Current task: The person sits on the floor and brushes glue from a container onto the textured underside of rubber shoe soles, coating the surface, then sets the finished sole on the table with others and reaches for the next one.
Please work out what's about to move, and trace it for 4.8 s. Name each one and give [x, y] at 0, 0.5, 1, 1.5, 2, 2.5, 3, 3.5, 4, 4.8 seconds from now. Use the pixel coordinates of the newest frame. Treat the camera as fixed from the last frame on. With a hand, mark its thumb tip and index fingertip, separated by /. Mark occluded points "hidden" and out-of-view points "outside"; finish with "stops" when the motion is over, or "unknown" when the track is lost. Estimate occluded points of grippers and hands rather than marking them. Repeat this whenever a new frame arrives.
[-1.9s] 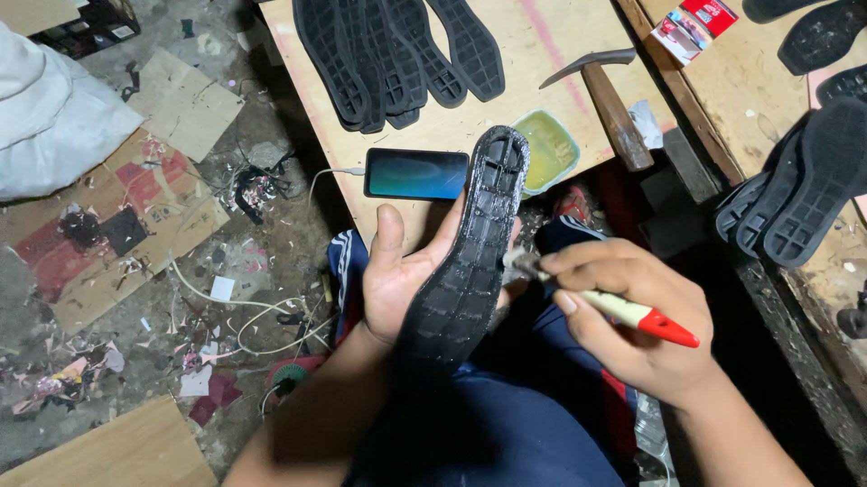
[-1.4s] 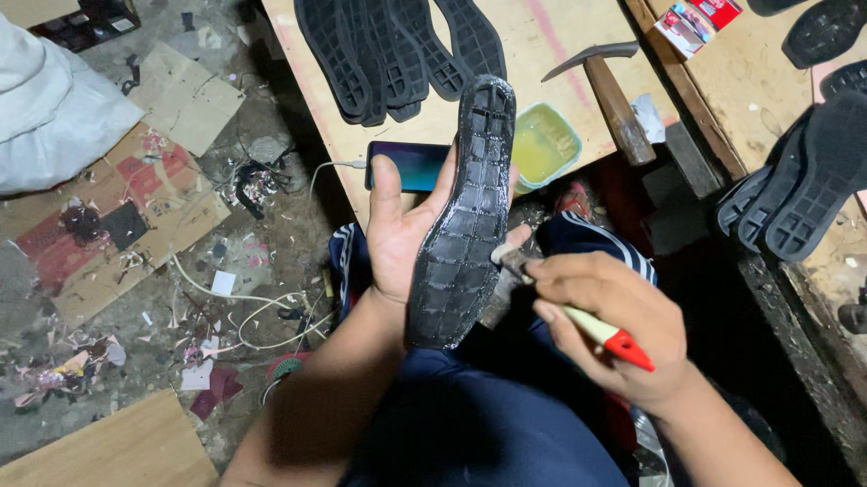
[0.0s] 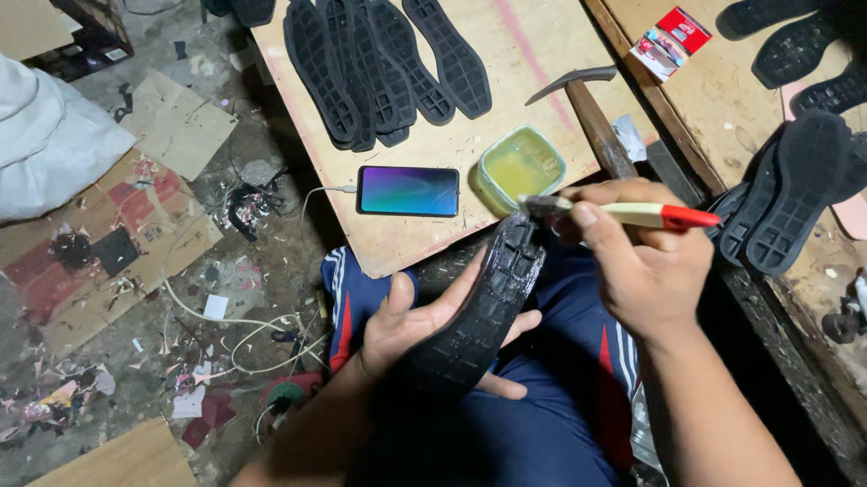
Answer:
cream brush with red tip: [620, 212] [622, 239] [618, 280] [530, 356] [527, 276] [509, 371] [537, 390] [536, 359] [587, 289] [613, 280]
black rubber shoe sole: [477, 314] [477, 326] [461, 307] [468, 295] [486, 217] [471, 183] [461, 179] [454, 178] [469, 221] [448, 229]
left hand: [393, 275]/[499, 248] [390, 297]/[498, 269] [373, 279]/[480, 243] [394, 245]/[492, 228] [396, 179]/[498, 171] [383, 161]/[479, 136] [366, 155]/[470, 122] [357, 166]/[455, 115] [375, 199]/[485, 167] [393, 175]/[464, 172]
right hand: [587, 216]/[591, 202] [585, 253]/[601, 233] [584, 289]/[598, 274] [507, 351]/[505, 328] [506, 288]/[509, 257] [497, 382]/[488, 359] [509, 379]/[508, 367] [514, 366]/[517, 344] [566, 294]/[570, 276] [629, 269]/[613, 262]

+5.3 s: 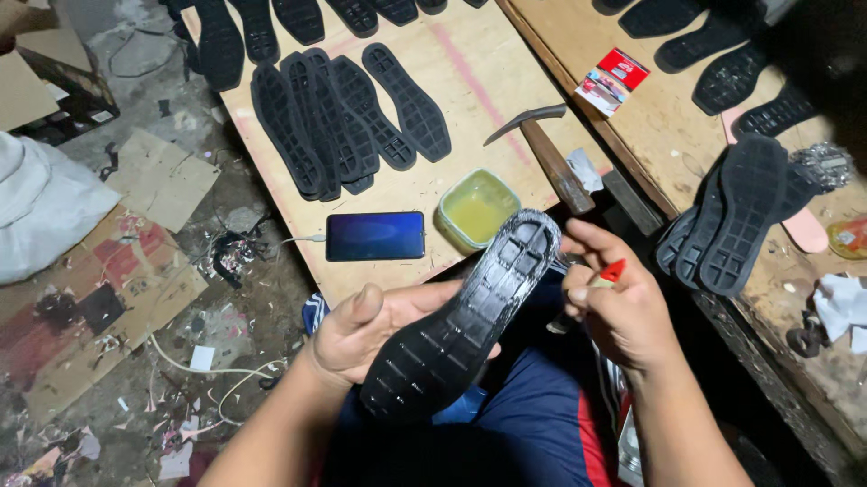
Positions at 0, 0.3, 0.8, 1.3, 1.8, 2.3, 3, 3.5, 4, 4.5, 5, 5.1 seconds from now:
cream brush with red tip: [587, 296] [594, 312] [665, 430] [770, 127] [697, 40] [688, 75] [690, 150] [751, 301] [778, 329] [619, 291] [528, 206] [519, 199]
black rubber shoe sole: [463, 322] [457, 366] [460, 403] [680, 88] [618, 20] [604, 38] [610, 56] stops
black rubber shoe sole: [741, 214] [741, 214] [741, 214] [741, 214] [741, 214] [741, 214] [741, 214] [738, 211] [731, 234] [428, 391] [386, 364] [383, 364]
left hand: [363, 282]/[484, 295] [371, 322]/[478, 348] [339, 303]/[426, 320] [349, 334]/[410, 349] [356, 331]/[406, 345] [354, 332]/[404, 339] [352, 327]/[402, 333] [348, 322]/[399, 325] [376, 335]/[416, 330] [400, 369]/[498, 330] [358, 346]/[407, 295] [353, 351]/[399, 295]
right hand: [577, 295]/[574, 231] [560, 337]/[544, 231] [615, 468]/[559, 398] [717, 140]/[752, 50] [632, 48]/outside [630, 68]/[700, 23] [664, 107]/[706, 82] [713, 277]/[747, 297] [736, 301]/[748, 289] [591, 286]/[572, 271] [517, 215]/[517, 204] [506, 212]/[508, 196]

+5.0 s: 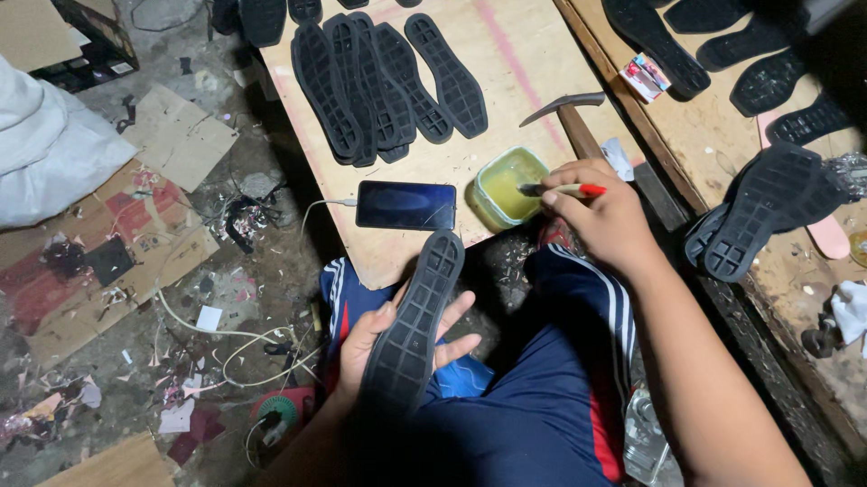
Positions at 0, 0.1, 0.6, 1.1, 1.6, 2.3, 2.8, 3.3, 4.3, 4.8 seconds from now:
cream brush with red tip: [561, 189] [550, 182] [550, 173] [596, 215] [575, 267] [585, 277] [606, 286] [583, 273] [588, 294] [566, 321]
black rubber shoe sole: [413, 329] [409, 327] [405, 323] [431, 322] [461, 313] [463, 320] [441, 323] [458, 321] [447, 323] [437, 313]
left hand: [388, 308]/[435, 265] [383, 312]/[427, 265] [391, 337]/[421, 262] [421, 352]/[442, 252] [461, 365]/[461, 247] [452, 381]/[470, 254] [427, 362]/[469, 249] [443, 383]/[472, 257] [423, 363]/[470, 250] [411, 336]/[458, 258]
right hand: [549, 197]/[550, 186] [537, 194]/[539, 179] [533, 185]/[537, 172] [592, 203]/[585, 200] [553, 268]/[557, 251] [559, 271]/[568, 253] [574, 282]/[584, 266] [556, 268]/[562, 257] [550, 283]/[560, 271] [529, 312]/[535, 298]

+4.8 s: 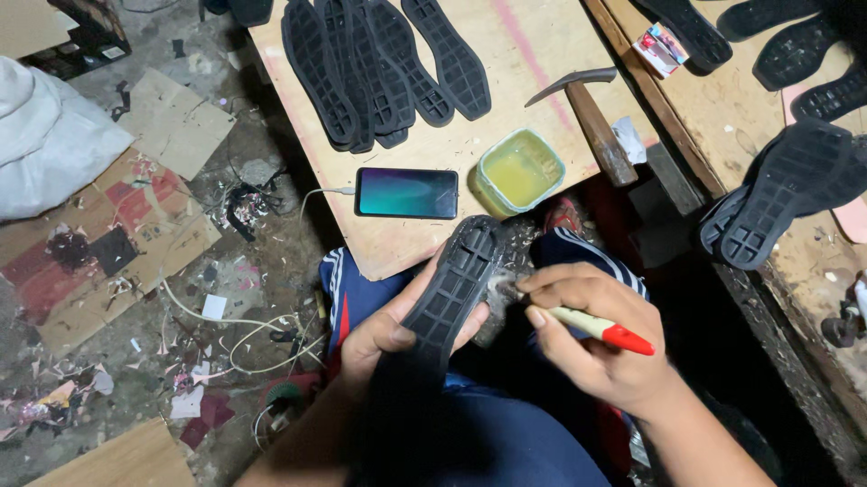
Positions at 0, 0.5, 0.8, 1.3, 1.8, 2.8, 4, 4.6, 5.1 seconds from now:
cream brush with red tip: [573, 317] [592, 202] [545, 164] [566, 184] [584, 298] [564, 340] [578, 331] [569, 377] [621, 306]
black rubber shoe sole: [433, 318] [424, 311] [408, 312] [406, 296] [428, 304] [446, 286] [461, 266] [454, 235] [433, 223]
left hand: [410, 334]/[460, 249] [396, 327]/[435, 250] [374, 315]/[433, 263] [359, 325]/[423, 239] [372, 344]/[451, 234] [396, 301]/[471, 213] [407, 280]/[481, 192] [403, 250]/[463, 163] [383, 244]/[434, 149]
right hand: [534, 307]/[540, 293] [561, 206]/[564, 189] [530, 174]/[537, 163] [548, 193]/[551, 179] [553, 309]/[553, 291] [532, 342]/[534, 324] [547, 332]/[548, 316] [531, 361]/[531, 346] [575, 301]/[583, 286]

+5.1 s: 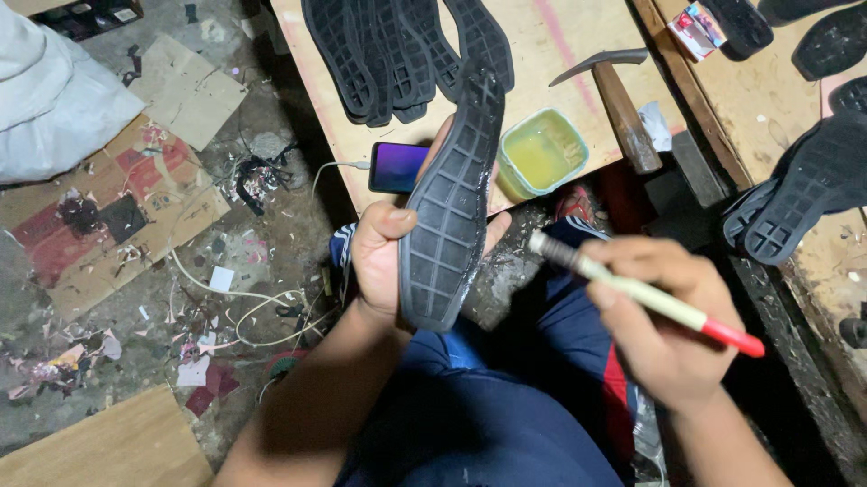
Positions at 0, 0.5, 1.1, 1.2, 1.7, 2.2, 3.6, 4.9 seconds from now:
cream brush with red tip: [642, 294] [558, 150] [610, 263] [589, 306] [555, 339] [606, 349] [576, 255] [595, 353]
black rubber shoe sole: [452, 200] [435, 213] [455, 175] [464, 177] [477, 164] [470, 169] [488, 206] [488, 197]
left hand: [401, 218]/[457, 123] [382, 236]/[437, 144] [406, 200]/[456, 97] [413, 199]/[463, 93] [425, 193]/[470, 82] [420, 185]/[463, 81] [447, 183]/[489, 140] [427, 152]/[498, 118]
right hand: [594, 287]/[604, 272] [543, 159]/[553, 148] [583, 271]/[578, 249] [565, 313]/[564, 288] [527, 338]/[531, 314] [576, 337]/[571, 312] [558, 260]/[553, 241] [547, 356]/[547, 344]

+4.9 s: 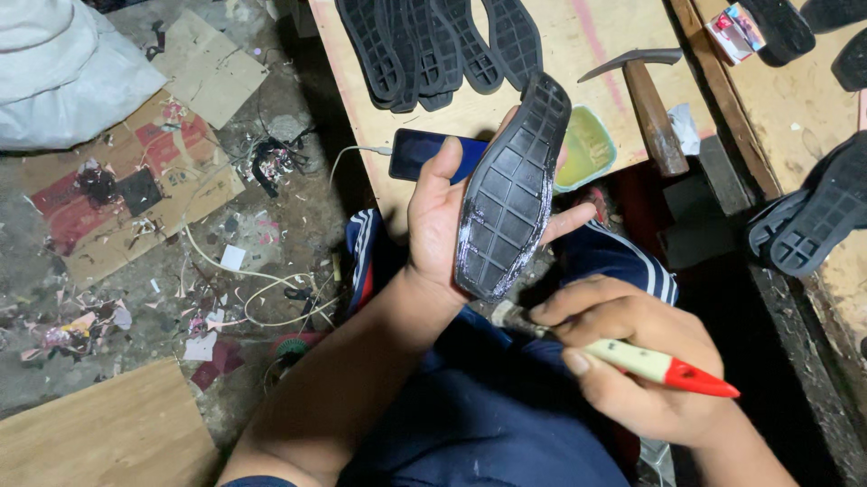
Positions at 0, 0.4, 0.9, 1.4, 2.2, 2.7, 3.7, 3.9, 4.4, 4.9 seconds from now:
cream brush with red tip: [615, 352] [598, 359] [598, 290] [562, 326] [689, 247] [591, 144] [629, 203] [605, 233] [562, 299] [681, 233]
black rubber shoe sole: [512, 189] [510, 184] [531, 222] [530, 236] [501, 242] [440, 251] [493, 255] [488, 253] [484, 255] [472, 271]
left hand: [454, 140]/[528, 109] [439, 131]/[528, 102] [458, 164]/[556, 151] [451, 176]/[559, 159] [396, 195]/[527, 176] [313, 197]/[466, 165] [422, 236]/[506, 179] [434, 233]/[506, 169] [405, 208]/[513, 182] [384, 208]/[512, 199]
right hand: [565, 352]/[566, 340] [562, 358]/[563, 349] [561, 283]/[578, 253] [525, 315]/[534, 293] [648, 226]/[668, 202] [571, 154]/[578, 140] [619, 193]/[620, 193] [585, 221]/[589, 221] [535, 302]/[546, 288] [631, 228]/[655, 218]

